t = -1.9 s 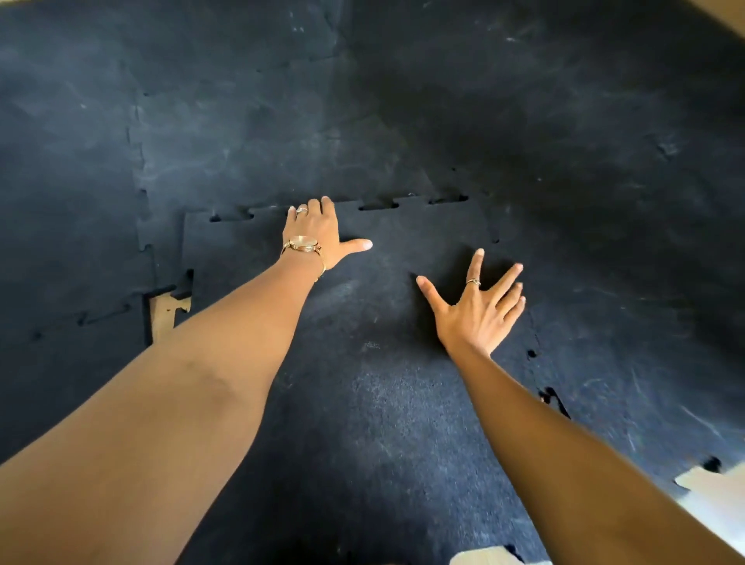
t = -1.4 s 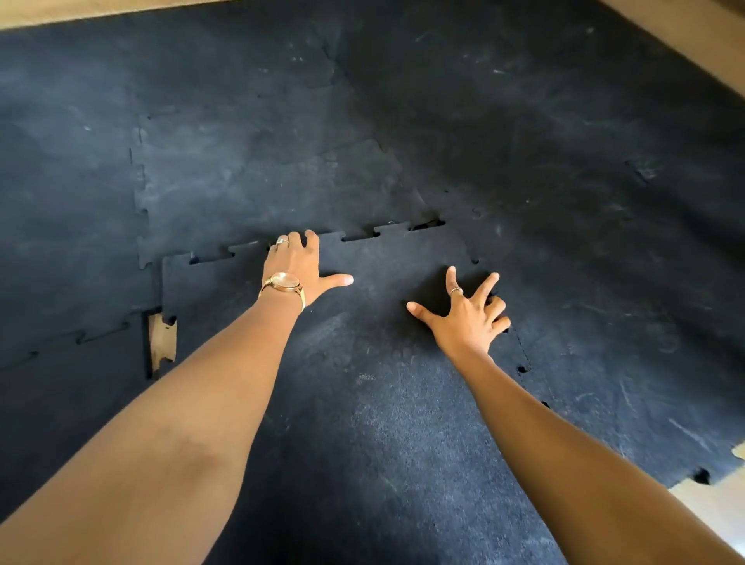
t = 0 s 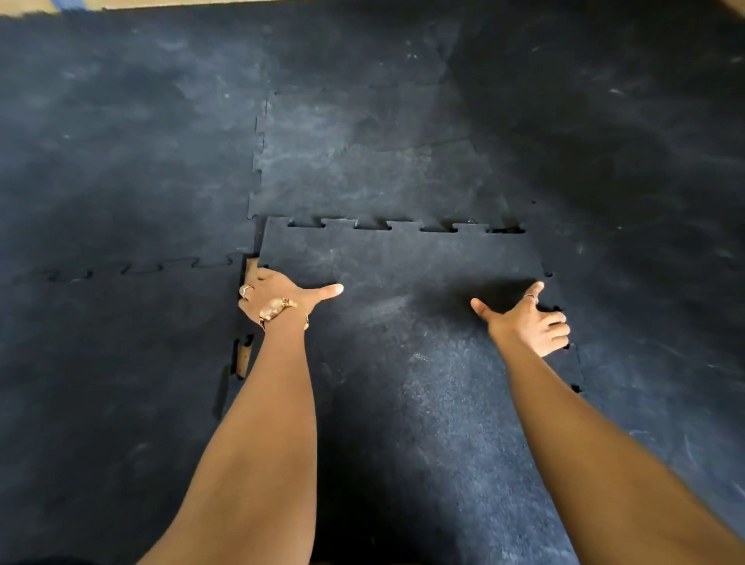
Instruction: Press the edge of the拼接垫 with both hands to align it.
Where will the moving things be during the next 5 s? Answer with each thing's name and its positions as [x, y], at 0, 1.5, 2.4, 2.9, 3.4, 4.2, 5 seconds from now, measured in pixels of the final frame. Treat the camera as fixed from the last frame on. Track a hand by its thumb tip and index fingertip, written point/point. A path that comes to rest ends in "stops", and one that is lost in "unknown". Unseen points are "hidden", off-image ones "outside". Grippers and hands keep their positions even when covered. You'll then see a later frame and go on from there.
black interlocking floor mat tile: [407, 361] [392, 365] [386, 370] [386, 371] [393, 376] [385, 377] [402, 357]
left hand: [341, 289]/[260, 288] [468, 348]/[446, 255] [484, 344]/[461, 251] [384, 291]/[334, 238] [335, 316]/[259, 300] [507, 323]/[501, 277] [529, 359]/[557, 297]
right hand: [470, 300]/[542, 285] [501, 306]/[546, 293] [505, 365]/[568, 354] [509, 358]/[564, 348] [483, 381]/[546, 341] [476, 386]/[567, 365] [475, 392]/[578, 365]

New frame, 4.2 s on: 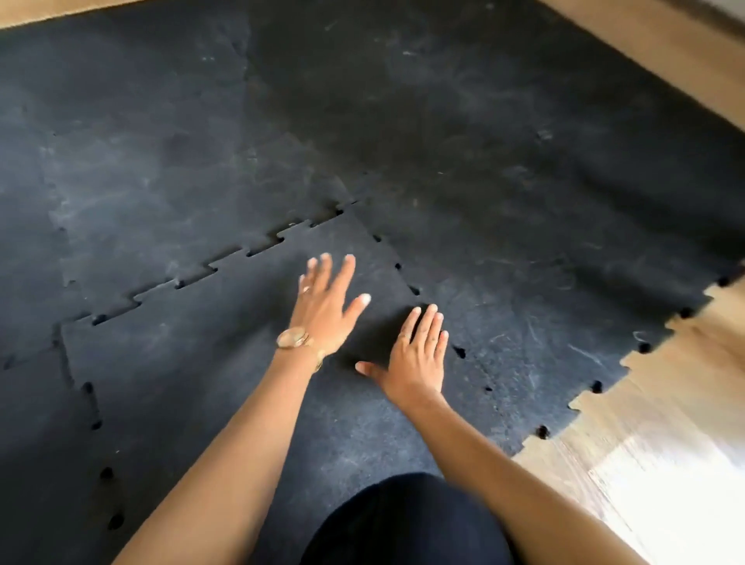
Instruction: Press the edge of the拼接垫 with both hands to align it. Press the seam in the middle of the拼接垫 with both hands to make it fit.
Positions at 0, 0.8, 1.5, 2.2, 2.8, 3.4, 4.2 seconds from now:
black interlocking floor mat tile: [268, 390] [280, 364] [283, 374] [284, 372] [283, 373] [271, 357] [275, 366]
left hand: [362, 293]/[345, 254] [400, 315]/[405, 252] [402, 272]/[373, 229] [403, 267]/[397, 209] [377, 274]/[383, 244] [352, 291]/[350, 204] [349, 294]/[389, 254]
right hand: [357, 359]/[423, 308] [355, 366]/[432, 304] [357, 373]/[426, 297] [357, 373]/[420, 292] [358, 377]/[416, 291] [368, 329]/[384, 246] [370, 336]/[422, 297]

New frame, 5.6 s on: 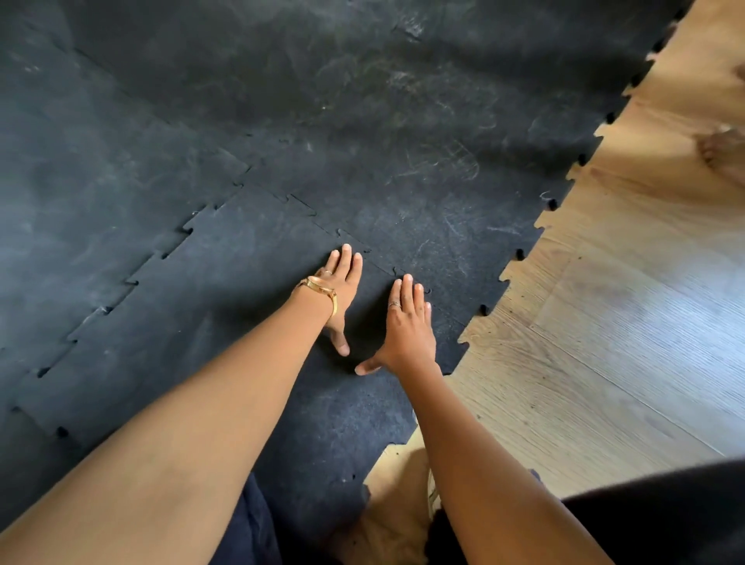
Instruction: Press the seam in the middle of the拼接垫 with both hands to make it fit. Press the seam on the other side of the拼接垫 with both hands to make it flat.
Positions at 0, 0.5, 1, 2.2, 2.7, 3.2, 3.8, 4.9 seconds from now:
black interlocking floor mat tile: [233, 361] [244, 347] [240, 372] [237, 348] [235, 335] [235, 339] [239, 329] [216, 337]
left hand: [344, 352]/[355, 250] [346, 393]/[402, 288] [289, 253]/[259, 229] [214, 245]/[189, 222] [208, 246]/[188, 222] [142, 322]/[94, 318] [143, 324]/[99, 319] [94, 371]/[43, 374]
right hand: [353, 369]/[406, 277] [368, 402]/[432, 310] [336, 275]/[357, 240] [224, 238]/[220, 205] [219, 232]/[210, 207] [155, 301]/[143, 269] [154, 303]/[148, 273] [110, 358]/[103, 325]

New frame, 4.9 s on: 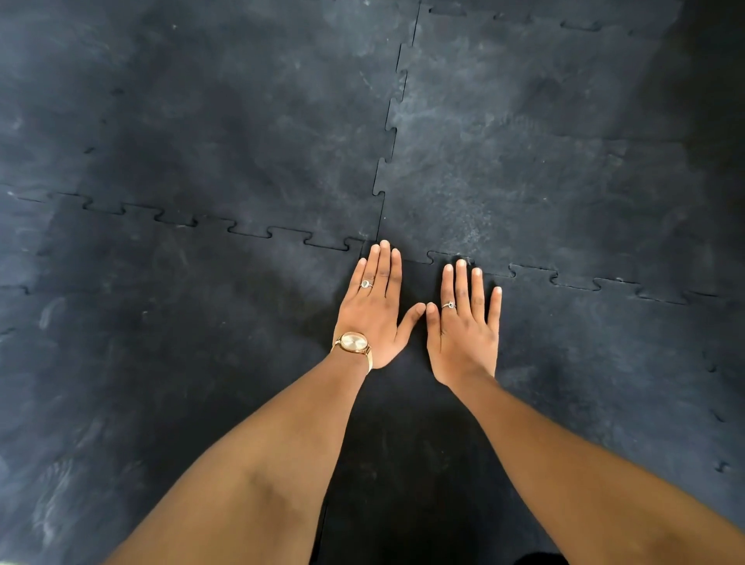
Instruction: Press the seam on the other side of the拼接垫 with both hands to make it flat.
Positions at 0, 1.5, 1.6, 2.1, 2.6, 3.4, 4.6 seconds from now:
black interlocking floor mat tile: [536, 419] [534, 425] [535, 422] [536, 434] [538, 443] [540, 434] [528, 437]
left hand: [420, 300]/[389, 252] [402, 367]/[382, 319] [396, 390]/[363, 341] [394, 437]/[378, 384] [392, 439]/[377, 386] [389, 518]/[369, 457] [380, 558]/[361, 496]
right hand: [436, 304]/[457, 269] [430, 328]/[458, 294] [430, 327]/[456, 292] [415, 401]/[438, 359] [417, 402]/[437, 358] [413, 430]/[434, 386] [409, 518]/[432, 468]

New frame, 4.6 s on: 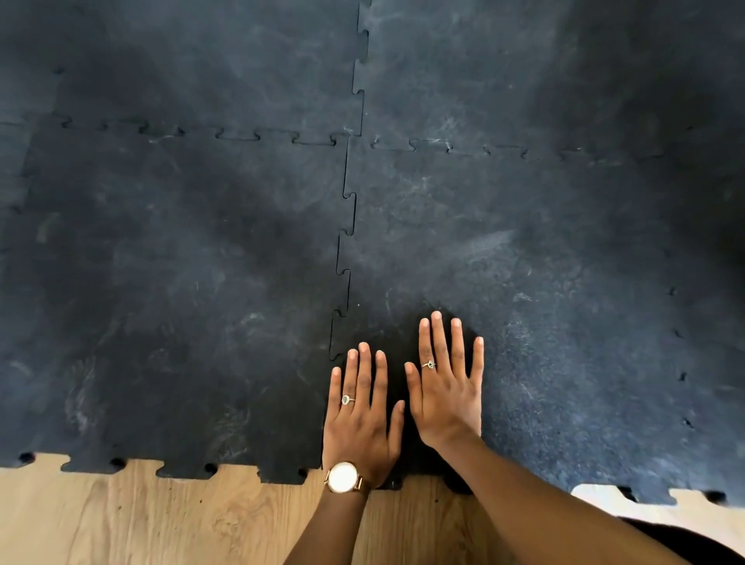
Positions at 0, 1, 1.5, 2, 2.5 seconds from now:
left hand: [394, 401]/[372, 357] [397, 206]/[366, 169] [398, 203]/[369, 165] [407, 269]/[382, 232] [413, 282]/[387, 244]
right hand: [416, 363]/[432, 324] [423, 247]/[445, 215] [422, 245]/[446, 214] [445, 270]/[464, 232] [458, 286]/[476, 248]

